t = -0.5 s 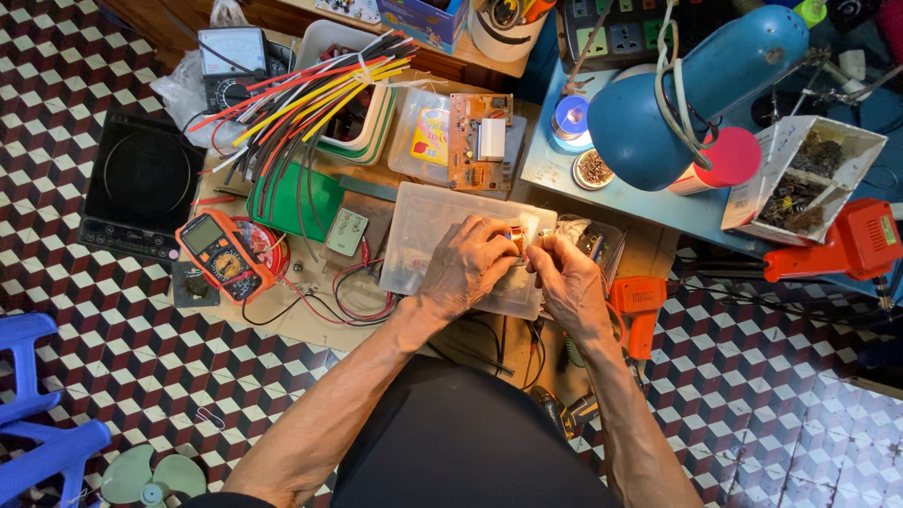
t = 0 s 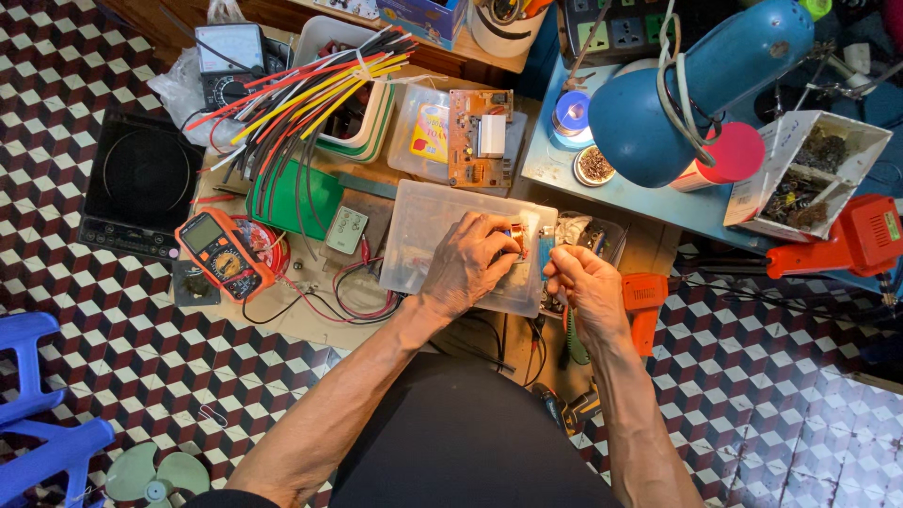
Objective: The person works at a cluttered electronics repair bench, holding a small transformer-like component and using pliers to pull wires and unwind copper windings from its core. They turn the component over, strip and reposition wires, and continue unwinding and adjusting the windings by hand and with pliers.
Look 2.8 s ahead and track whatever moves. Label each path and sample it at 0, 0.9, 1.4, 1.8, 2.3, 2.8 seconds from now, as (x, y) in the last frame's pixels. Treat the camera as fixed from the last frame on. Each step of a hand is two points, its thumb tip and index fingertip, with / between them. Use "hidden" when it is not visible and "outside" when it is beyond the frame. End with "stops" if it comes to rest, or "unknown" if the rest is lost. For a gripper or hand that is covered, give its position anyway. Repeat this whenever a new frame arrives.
left hand: (512, 258)/(511, 248) (511, 258)/(508, 249) (510, 259)/(508, 252) (510, 260)/(509, 252) (513, 273)/(505, 214) (516, 276)/(509, 224)
right hand: (558, 249)/(550, 253) (575, 257)/(563, 257) (574, 264)/(562, 263) (577, 272)/(566, 270) (584, 293)/(583, 288) (546, 293)/(549, 281)

